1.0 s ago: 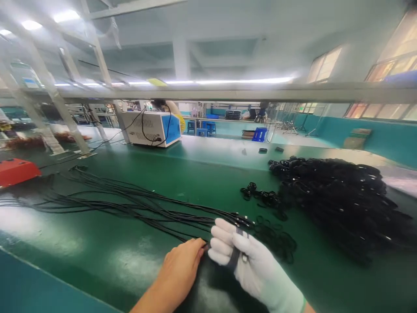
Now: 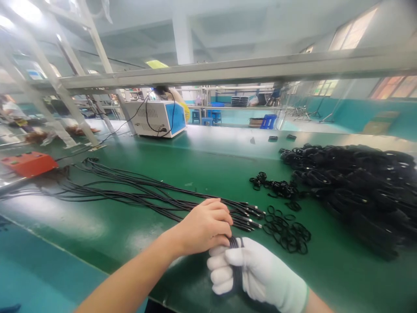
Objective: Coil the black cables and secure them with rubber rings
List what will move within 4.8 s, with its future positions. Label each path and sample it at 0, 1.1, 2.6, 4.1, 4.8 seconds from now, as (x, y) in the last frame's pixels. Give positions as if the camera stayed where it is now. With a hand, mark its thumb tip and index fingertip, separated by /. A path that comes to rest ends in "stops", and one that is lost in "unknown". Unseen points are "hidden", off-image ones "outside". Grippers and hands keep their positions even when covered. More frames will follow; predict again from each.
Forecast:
black cable: (237, 265) (243, 264) (242, 266) (275, 228) (306, 207)
left hand: (232, 242)/(227, 241) (232, 259)/(235, 255) (228, 245)/(249, 253) (240, 218)/(241, 217) (269, 218)/(266, 223)
right hand: (229, 256)/(220, 257) (243, 294)/outside unknown

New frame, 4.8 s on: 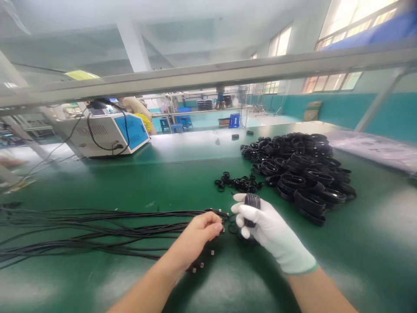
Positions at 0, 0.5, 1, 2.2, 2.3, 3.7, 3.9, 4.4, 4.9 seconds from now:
black cable: (251, 210) (234, 235) (208, 259) (223, 265) (220, 268) (201, 237) (199, 242) (198, 251) (204, 253)
black rubber ring: (223, 227) (213, 245) hidden (208, 266) (205, 266) hidden hidden hidden (202, 249)
left hand: (225, 228)/(223, 234) (203, 246)/(207, 250) unknown
right hand: (240, 207)/(238, 199) (226, 248)/(214, 239) (196, 304)/(191, 260) (226, 299)/(207, 256) (220, 304)/(204, 259) (196, 256)/(198, 231) (196, 263)/(192, 239) (191, 276)/(187, 251) (212, 235)/(190, 264)

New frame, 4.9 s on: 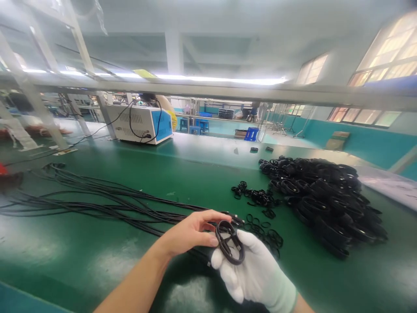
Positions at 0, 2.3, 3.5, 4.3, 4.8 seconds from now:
black cable: hidden (155, 228) (180, 217) (221, 227) (222, 256)
left hand: (216, 242)/(229, 219) (155, 227)/(158, 228) (150, 209)/(160, 212) (204, 227)/(209, 233) (214, 253)/(211, 260)
right hand: (238, 229)/(216, 250) (217, 267)/(212, 271) (242, 222)/(204, 244) (253, 227)/(235, 233) (233, 230)/(213, 232)

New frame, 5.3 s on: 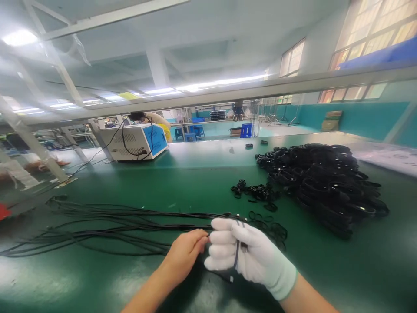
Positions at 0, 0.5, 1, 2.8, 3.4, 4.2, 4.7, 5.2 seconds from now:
black cable: (237, 248) (222, 280) (234, 247) (219, 274) (221, 257) (219, 296) (214, 278) (218, 276)
left hand: (209, 242)/(212, 253) (215, 259)/(212, 257) (203, 258)/(205, 266) (199, 259)/(203, 271) (212, 273)/(208, 285) (212, 276)/(208, 273) (205, 257)/(209, 260) (208, 278)/(211, 270)
right hand: (235, 227)/(222, 230) (222, 278)/(200, 284) (233, 230)/(221, 226) (213, 262)/(203, 258) (211, 250)/(204, 243) (215, 284)/(196, 299) (207, 279)/(196, 302) (213, 305)/outside

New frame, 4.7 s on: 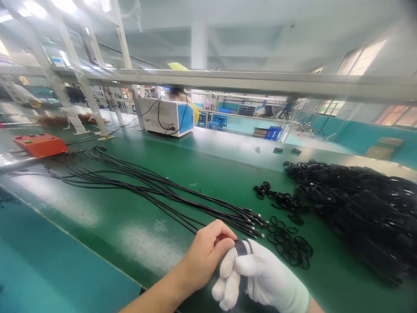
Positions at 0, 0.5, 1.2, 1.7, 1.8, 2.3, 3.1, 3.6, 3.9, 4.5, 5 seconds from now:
black cable: (243, 261) (247, 261) (249, 285) (252, 293) (239, 283) (243, 259) (248, 256) (254, 244) (277, 236) (323, 220) (294, 221)
left hand: (232, 239)/(235, 243) (231, 258)/(237, 253) (239, 270)/(259, 261) (238, 269)/(261, 275) (233, 256)/(252, 264) (231, 246)/(252, 252) (238, 238)/(237, 237) (224, 236)/(223, 242) (235, 220)/(239, 217) (269, 217)/(268, 220) (282, 222)/(275, 226)
right hand: (240, 260)/(225, 275) (244, 285)/(235, 305) outside/(225, 300) unknown

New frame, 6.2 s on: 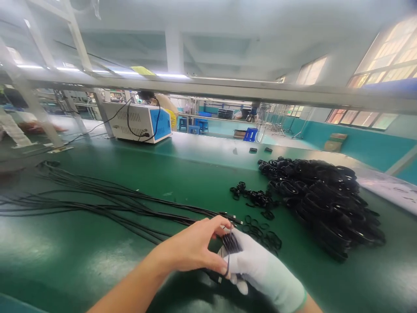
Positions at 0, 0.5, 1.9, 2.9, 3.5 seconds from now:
black cable: (231, 243) (237, 243) (227, 234) (223, 241) (228, 246)
black rubber ring: (227, 260) hidden hidden hidden (226, 242)
left hand: (224, 275)/(234, 232) (216, 250)/(220, 264) (229, 226)/(224, 218) (212, 235)/(228, 228) (216, 243)/(228, 223)
right hand: (221, 269)/(212, 239) (226, 265)/(222, 241) (219, 244)/(222, 217) (222, 259)/(215, 240) (235, 236)/(210, 263)

